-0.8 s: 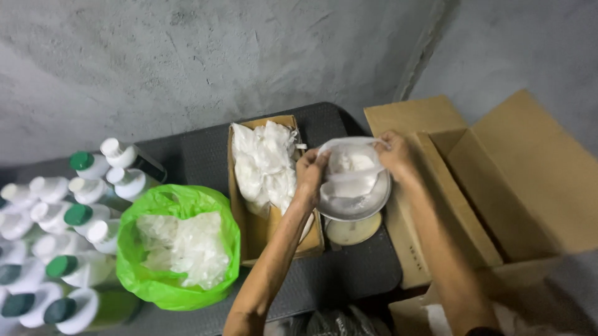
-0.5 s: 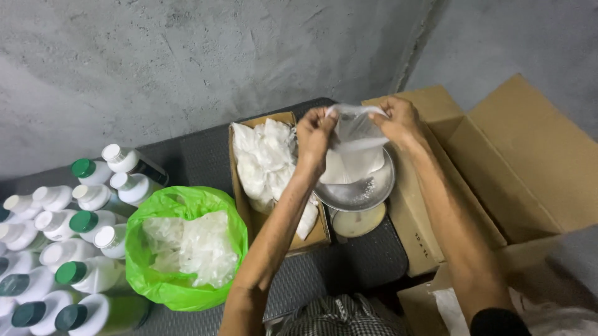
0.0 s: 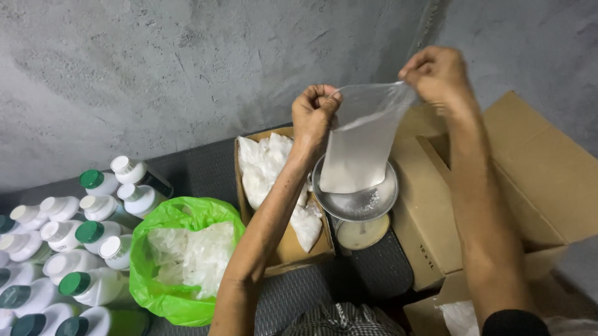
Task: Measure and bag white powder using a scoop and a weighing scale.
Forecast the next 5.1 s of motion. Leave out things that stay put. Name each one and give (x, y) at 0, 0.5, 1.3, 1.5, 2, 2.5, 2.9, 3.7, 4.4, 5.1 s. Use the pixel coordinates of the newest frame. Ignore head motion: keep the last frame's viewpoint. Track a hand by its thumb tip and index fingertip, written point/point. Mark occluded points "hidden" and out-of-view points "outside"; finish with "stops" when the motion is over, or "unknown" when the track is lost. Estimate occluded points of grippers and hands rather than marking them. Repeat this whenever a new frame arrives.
clear plastic bag of white powder: (360, 147) (361, 151) (376, 159) (362, 159) (350, 165) (362, 170) (359, 178) (350, 184) (388, 200) (350, 193)
left hand: (338, 94)/(336, 94) (324, 113)/(323, 105) (368, 116)/(373, 104) (372, 127)/(367, 99) (359, 184)/(356, 162) (358, 171)/(361, 172) (354, 177)/(357, 164) (356, 180)/(357, 169) (388, 176)/(395, 170) (347, 171)/(350, 175)
right hand: (407, 74)/(406, 68) (427, 82)/(426, 79) (349, 191)/(355, 163) (346, 179)/(353, 161) (336, 158)/(342, 151) (364, 143)/(372, 128) (405, 155)/(415, 136) (400, 184)/(398, 190) (363, 166)/(354, 179) (365, 177)/(364, 166)

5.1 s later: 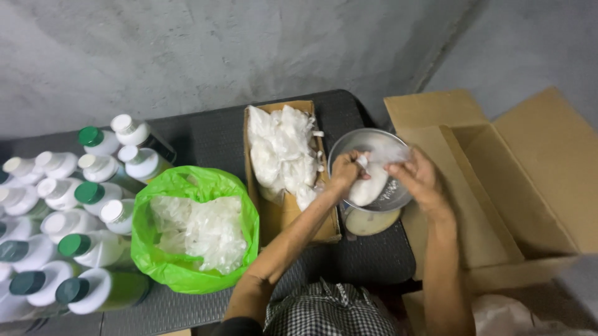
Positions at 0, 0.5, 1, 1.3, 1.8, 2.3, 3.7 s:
clear plastic bag of white powder: (371, 179) (374, 182) (378, 181) (375, 181) (377, 181) (378, 180) (374, 161)
left hand: (368, 154)/(370, 159) (371, 170)/(370, 163) (373, 169)/(376, 163) (371, 170)/(374, 163) (378, 171)/(380, 163) (377, 165)/(376, 164) (365, 172)/(364, 147)
right hand: (392, 166)/(392, 153) (376, 176)/(382, 171) (387, 173)/(389, 167) (375, 174)/(378, 168) (385, 173)/(387, 170) (384, 166)/(385, 163) (395, 152)/(397, 134)

